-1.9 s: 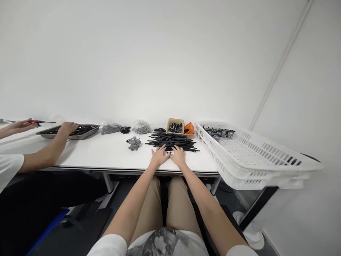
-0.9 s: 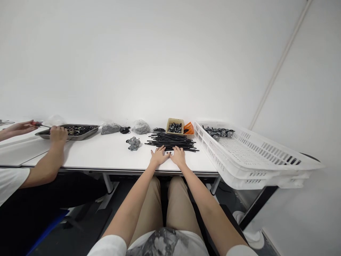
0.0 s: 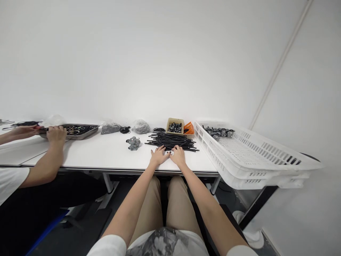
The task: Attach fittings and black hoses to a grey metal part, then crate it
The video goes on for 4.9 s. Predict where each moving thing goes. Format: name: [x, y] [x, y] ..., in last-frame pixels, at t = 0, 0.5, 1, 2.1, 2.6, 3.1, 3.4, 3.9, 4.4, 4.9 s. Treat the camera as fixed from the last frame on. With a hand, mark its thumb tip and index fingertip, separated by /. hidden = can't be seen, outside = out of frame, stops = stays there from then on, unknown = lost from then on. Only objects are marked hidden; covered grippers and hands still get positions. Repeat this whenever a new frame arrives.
grey metal carburetor body: [134, 144] [134, 144] [134, 142] [147, 150] [161, 146] stops
metal fitting with curved black boot: hidden hidden hidden [177, 128] [165, 140] stops
left hand: [168, 154]/[166, 148] [169, 153]/[166, 148] [138, 147]/[134, 146] [147, 147]/[144, 153] [166, 150]/[162, 141] [163, 148]/[160, 140] stops
right hand: [169, 152]/[172, 150] [169, 153]/[172, 147] [171, 150]/[172, 147] [175, 127]/[176, 126] [165, 139]/[166, 137] [164, 142]/[163, 138] [163, 141]/[163, 140] stops

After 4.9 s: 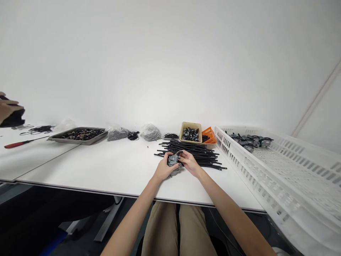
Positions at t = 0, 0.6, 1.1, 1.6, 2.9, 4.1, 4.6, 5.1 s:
grey metal carburetor body: [174, 161] [174, 162] [173, 162] [173, 162] [175, 168] [174, 169] [178, 171] [178, 171]
metal fitting with curved black boot: [179, 154] [179, 155] [179, 155] [179, 155] [196, 161] [191, 161] stops
left hand: [179, 164]/[173, 156] [179, 163]/[174, 156] [178, 164]/[173, 156] [179, 164]/[174, 156] [177, 165]/[177, 161] [174, 168]/[169, 159] [183, 177]/[177, 159] [184, 177]/[178, 159]
right hand: [178, 158]/[178, 154] [177, 156]/[177, 154] [180, 155]/[180, 156] [178, 157]/[175, 154] [190, 160]/[190, 155] [188, 160]/[189, 158] [189, 164]/[188, 159] [189, 167]/[187, 161]

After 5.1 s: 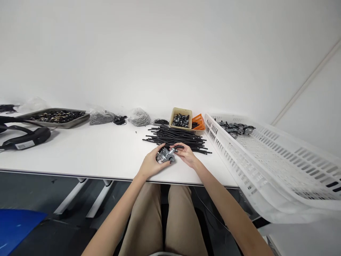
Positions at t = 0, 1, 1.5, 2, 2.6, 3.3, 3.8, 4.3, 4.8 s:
right hand: [176, 152]/[175, 146] [175, 151]/[175, 147] [174, 151]/[174, 147] [179, 143]/[174, 145] [183, 145]/[179, 148] [174, 151]/[174, 149] [180, 144]/[179, 149] [174, 155]/[172, 147] [178, 155]/[174, 152]

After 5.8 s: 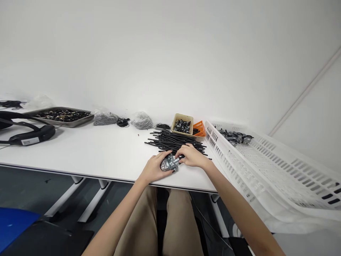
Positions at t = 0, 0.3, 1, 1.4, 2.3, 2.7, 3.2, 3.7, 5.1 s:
grey metal carburetor body: [170, 164] [169, 163] [168, 161] [165, 159] [163, 161] [163, 160] [160, 154] [144, 148] [150, 149]
metal fitting with curved black boot: [180, 158] [179, 158] [178, 151] [173, 152] [171, 151] [171, 151] [165, 146] [140, 134] [147, 134]
black rubber hose: hidden hidden hidden hidden hidden hidden hidden [188, 151] [203, 122]
left hand: [172, 170]/[172, 151] [172, 170]/[172, 151] [171, 168]/[169, 149] [169, 162]/[165, 149] [166, 159]/[165, 151] [166, 159]/[165, 150] [160, 151]/[158, 147] [133, 144]/[147, 143] [148, 145]/[148, 145]
right hand: [180, 161]/[175, 159] [180, 160]/[176, 159] [176, 157]/[174, 147] [172, 150]/[172, 150] [170, 149]/[169, 147] [170, 147]/[169, 148] [172, 148]/[170, 146] [185, 148]/[182, 145] [202, 130]/[199, 122]

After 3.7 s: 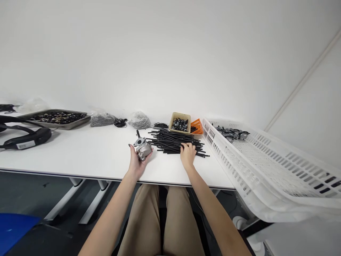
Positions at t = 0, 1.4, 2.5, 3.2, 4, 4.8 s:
grey metal carburetor body: [142, 148] [148, 149] [149, 150] [149, 150] [152, 149] [153, 155]
metal fitting with curved black boot: [138, 134] [144, 134] [147, 134] [148, 135] [148, 134] [151, 143]
black rubber hose: [186, 149] [200, 120] [179, 154] [181, 161] [168, 148] [147, 141]
left hand: [131, 144]/[145, 143] [146, 144]/[146, 145] [150, 145]/[146, 143] [151, 147]/[145, 144] [152, 147]/[148, 143] [140, 147]/[156, 150]
right hand: [183, 147]/[180, 144] [199, 127]/[195, 120] [158, 156]/[160, 156] [155, 159]/[160, 161] [161, 153]/[168, 146] [156, 161]/[161, 143]

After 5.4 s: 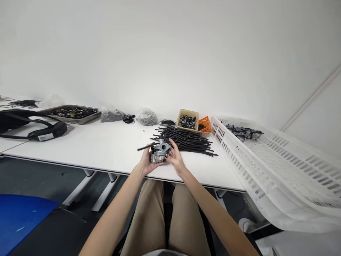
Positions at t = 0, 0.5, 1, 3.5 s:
grey metal carburetor body: [160, 151] [154, 145] hidden hidden
metal fitting with curved black boot: [159, 139] [154, 131] hidden hidden
black rubber hose: [148, 146] [160, 150] [166, 152] hidden
left hand: [153, 144]/[161, 148] [154, 143]/[148, 139] unknown
right hand: [164, 156]/[168, 139] [163, 155]/[163, 154] [168, 153]/[167, 152] [244, 93]/[242, 94]

